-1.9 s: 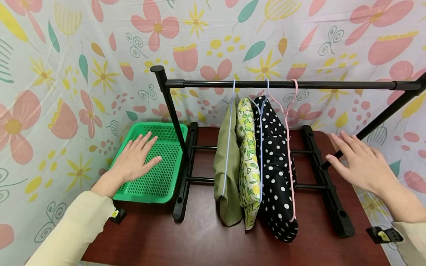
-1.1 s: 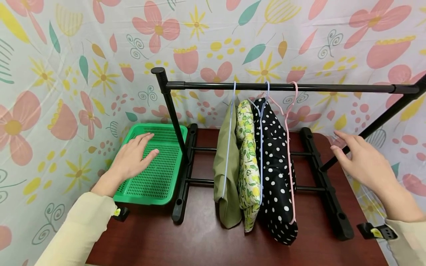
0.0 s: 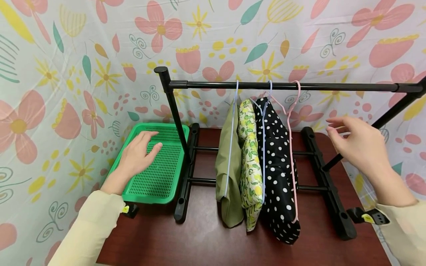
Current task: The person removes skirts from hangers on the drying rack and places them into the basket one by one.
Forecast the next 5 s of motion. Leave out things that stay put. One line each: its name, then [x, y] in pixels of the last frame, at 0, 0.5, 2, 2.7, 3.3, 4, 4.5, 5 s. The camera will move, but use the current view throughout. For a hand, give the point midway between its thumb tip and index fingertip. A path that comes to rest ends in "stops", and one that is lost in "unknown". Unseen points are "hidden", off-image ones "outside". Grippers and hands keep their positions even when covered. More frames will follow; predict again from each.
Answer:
left hand: [166, 139] [174, 141] [192, 146] [196, 148] [197, 149] [199, 151] [200, 152] [203, 153]
right hand: [336, 125] [323, 124] [275, 113] [258, 112] [249, 107] [240, 115] [238, 114] [241, 118]

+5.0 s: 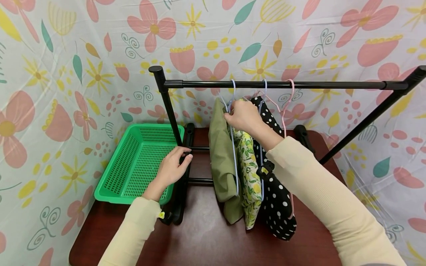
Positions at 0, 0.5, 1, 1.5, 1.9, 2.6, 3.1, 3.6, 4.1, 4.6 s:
light blue wire hanger: [232, 133] [231, 133] [233, 133] [235, 133] [237, 132] [239, 129] stops
left hand: [199, 153] [201, 154] [204, 156] [205, 157] [205, 155] [206, 154] [207, 153] [209, 154] stops
right hand: [237, 116] [236, 115] [236, 115] [238, 115] [238, 111] [242, 107] [242, 106] [239, 107] stops

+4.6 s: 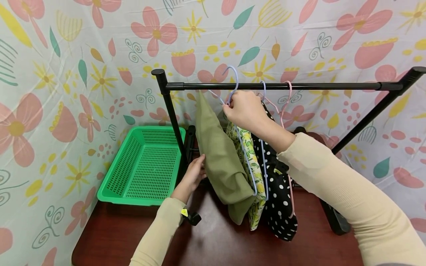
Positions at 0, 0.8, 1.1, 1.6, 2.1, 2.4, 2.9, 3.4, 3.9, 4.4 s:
olive green skirt: [222, 157] [220, 158] [220, 158] [218, 158] [215, 157] [214, 156] [212, 156] [210, 155] [206, 153] [202, 151]
light blue wire hanger: [238, 129] [242, 131] stops
left hand: [212, 156] [204, 155] [205, 157] [200, 155] [197, 148] [195, 143] [195, 140] [191, 138] [184, 139] [176, 139]
right hand: [235, 109] [243, 109] [244, 110] [245, 110] [247, 110] [244, 108] [248, 112] [245, 111] stops

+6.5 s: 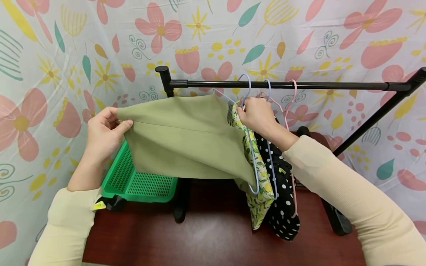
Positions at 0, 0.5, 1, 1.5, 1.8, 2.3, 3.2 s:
olive green skirt: [185, 138] [180, 136] [174, 133] [161, 136] [135, 139] [128, 135] [115, 128]
light blue wire hanger: [250, 133] [251, 134] [250, 133] [236, 135] [236, 135] [238, 131] [252, 127]
left hand: [138, 119] [124, 112] [113, 104] [103, 98] [93, 97] unknown
right hand: [247, 109] [249, 112] [251, 112] [250, 110] [249, 110] [246, 106] [251, 97]

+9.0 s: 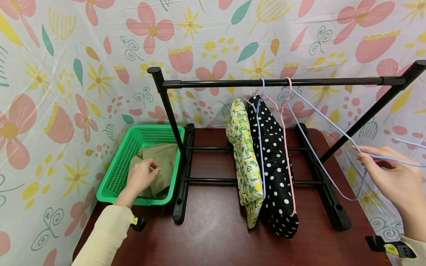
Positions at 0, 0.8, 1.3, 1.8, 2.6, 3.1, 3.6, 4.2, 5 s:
light blue wire hanger: [341, 145] [336, 139] [326, 127] [320, 121] [310, 120] [305, 122] [304, 123] [304, 123] [307, 126]
left hand: [166, 169] [174, 166] [178, 164] [183, 164] [193, 161] [198, 163] stops
right hand: [366, 152] [352, 134] [339, 118] [335, 116] [326, 110] [317, 112] [314, 114] [313, 112] [323, 108]

